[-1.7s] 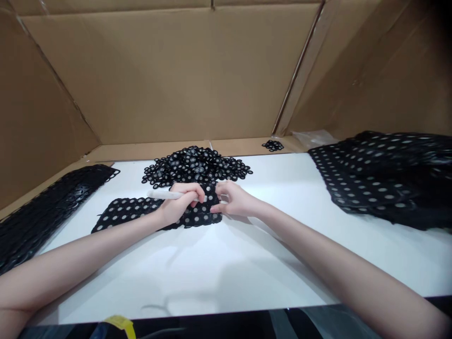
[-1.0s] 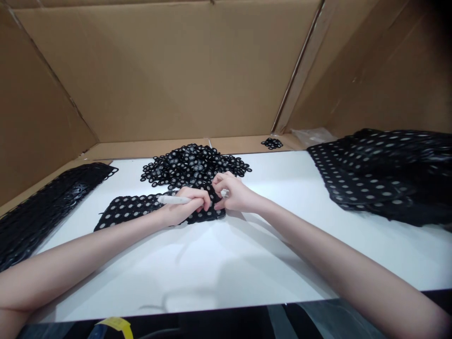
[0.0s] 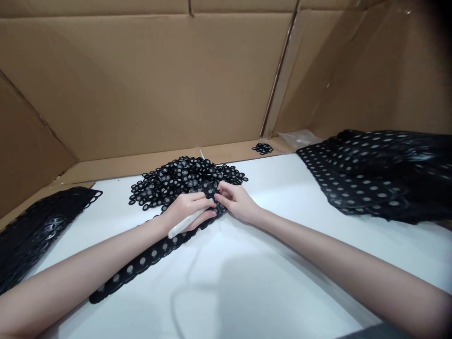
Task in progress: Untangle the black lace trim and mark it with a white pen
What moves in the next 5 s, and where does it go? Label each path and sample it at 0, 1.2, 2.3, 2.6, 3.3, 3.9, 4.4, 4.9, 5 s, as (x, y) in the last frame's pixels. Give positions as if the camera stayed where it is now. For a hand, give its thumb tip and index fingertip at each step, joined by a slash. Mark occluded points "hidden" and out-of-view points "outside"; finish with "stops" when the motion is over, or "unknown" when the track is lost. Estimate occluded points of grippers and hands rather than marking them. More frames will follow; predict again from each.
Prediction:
white pen: (189, 220) (184, 228) (184, 229) (186, 230) (175, 232) (178, 232) (173, 230) (177, 230) (177, 228)
left hand: (214, 214)/(216, 207) (216, 230)/(210, 219) (215, 223)/(209, 223) (212, 228)/(209, 223) (199, 219)/(200, 222) (201, 214)/(202, 221) (196, 211)/(194, 218) (201, 210)/(200, 215) (200, 209)/(199, 214)
right hand: (216, 197)/(223, 198) (220, 195)/(225, 198) (220, 197)/(224, 201) (220, 198)/(225, 199) (212, 195)/(220, 197) (209, 202)/(219, 207) (216, 196)/(228, 200) (211, 207)/(221, 214) (213, 203)/(224, 209)

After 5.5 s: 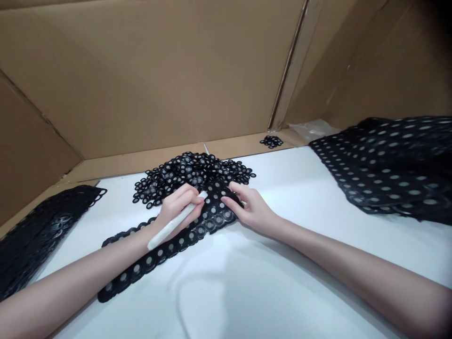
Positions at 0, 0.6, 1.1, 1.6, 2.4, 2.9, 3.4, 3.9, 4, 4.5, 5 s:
white pen: (177, 221) (184, 224) (173, 228) (176, 225) (208, 197) (213, 198) (217, 204) (218, 208) (217, 209) stops
left hand: (201, 202)/(199, 207) (205, 204)/(204, 206) (203, 213)/(197, 218) (206, 214)/(203, 215) (199, 202)/(203, 197) (206, 205)/(207, 205) (205, 208)/(207, 211) (207, 210)/(207, 215) (206, 210)/(207, 214) (208, 212)/(207, 215) (208, 214)/(208, 217)
right hand: (224, 198)/(239, 203) (213, 196)/(235, 200) (217, 192)/(226, 199) (218, 191)/(227, 199) (232, 182)/(236, 186) (225, 193)/(232, 201) (223, 204)/(231, 213) (223, 211)/(231, 220) (222, 210)/(231, 220) (221, 211)/(229, 222) (221, 213)/(228, 222)

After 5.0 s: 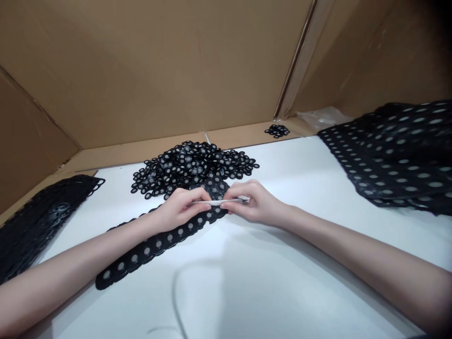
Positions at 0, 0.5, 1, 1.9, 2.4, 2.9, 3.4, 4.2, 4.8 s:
white pen: (217, 202) (216, 200) (216, 202) (208, 199) (168, 188) (170, 198) (185, 209) (182, 184) (185, 202)
black dotted lace strip: (167, 234) (167, 234) (167, 234) (167, 234) (169, 225) (168, 228) (168, 229) (173, 226) (178, 222)
left hand: (208, 205)/(208, 208) (205, 201)/(204, 205) (208, 204)/(206, 208) (211, 202)/(218, 193) (199, 192)/(188, 191) (204, 204)/(198, 201) (205, 208)/(199, 206) (212, 199)/(205, 198) (218, 200)/(210, 206)
right hand: (222, 204)/(228, 213) (224, 202)/(235, 211) (222, 204)/(228, 212) (221, 208)/(225, 192) (229, 187)/(228, 188) (216, 192)/(230, 191) (212, 199)/(230, 197) (217, 192)/(233, 193) (228, 191)/(237, 191)

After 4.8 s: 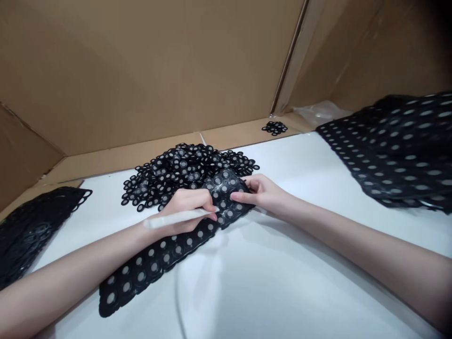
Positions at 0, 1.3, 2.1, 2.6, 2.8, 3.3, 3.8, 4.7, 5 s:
white pen: (180, 217) (180, 232) (189, 246) (190, 243) (182, 238) (175, 209) (189, 219) (178, 215) (177, 221)
black dotted lace strip: (174, 240) (177, 247) (177, 246) (177, 244) (176, 250) (178, 244) stops
left hand: (218, 212)/(209, 219) (221, 222)/(217, 231) (226, 226)/(222, 233) (226, 223)/(224, 231) (228, 230)/(221, 230) (217, 207)/(208, 210) (221, 207)/(216, 217) (217, 201)/(207, 209) (216, 205)/(205, 213)
right hand: (227, 202)/(237, 198) (229, 200)/(243, 200) (225, 209)/(242, 204) (232, 197)/(243, 199) (233, 201)/(244, 199) (234, 206)/(252, 202) (233, 212)/(246, 207) (237, 209)/(252, 208) (235, 210)/(252, 206)

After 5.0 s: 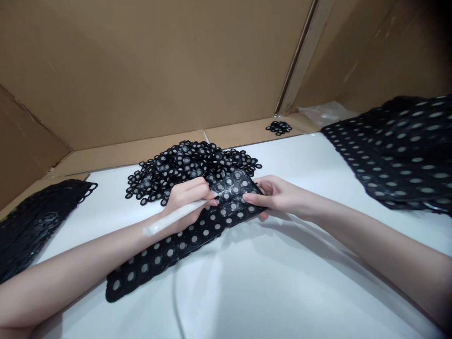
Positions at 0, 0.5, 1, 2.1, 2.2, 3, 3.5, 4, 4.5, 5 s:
white pen: (179, 214) (181, 215) (193, 217) (189, 202) (188, 204) (195, 216) (191, 226) (202, 233) (194, 235) (202, 239)
black dotted lace strip: (182, 236) (183, 236) (184, 236) (197, 228) (197, 228) (201, 228) (203, 231) (200, 231) (204, 232) (204, 229)
left hand: (218, 200)/(207, 207) (219, 199)/(209, 207) (220, 197)/(214, 208) (220, 198)/(214, 200) (220, 199)/(214, 201) (221, 195)/(216, 204) (223, 207)/(219, 215) (225, 206)/(221, 215) (227, 212)/(224, 220) (234, 216)/(229, 217)
right hand: (237, 205)/(254, 202) (239, 206)/(253, 204) (237, 209)/(248, 204) (239, 179)/(250, 181) (240, 180)/(250, 181) (245, 177)/(254, 181) (248, 177)/(253, 178) (245, 185)/(264, 192) (252, 174)/(258, 177) (253, 174)/(267, 180)

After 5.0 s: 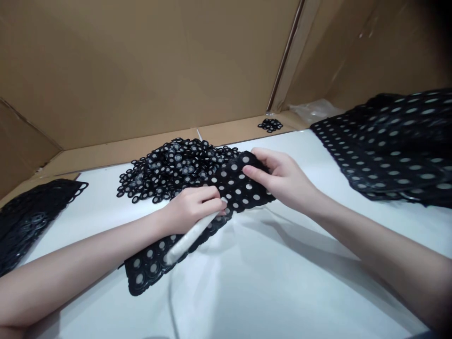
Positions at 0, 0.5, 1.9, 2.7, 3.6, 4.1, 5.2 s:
white pen: (194, 234) (189, 238) hidden (187, 233) (169, 224) (178, 226) (175, 216)
black dotted lace strip: (195, 224) (197, 224) (200, 225) (204, 220) stops
left hand: (225, 211)/(220, 212) (223, 221)/(218, 225) unknown
right hand: (241, 169)/(255, 175) (241, 166)/(253, 171) (236, 173)/(239, 172) (241, 167)/(248, 167) (242, 172)/(248, 169) (243, 169)/(249, 168) (243, 172)/(252, 169)

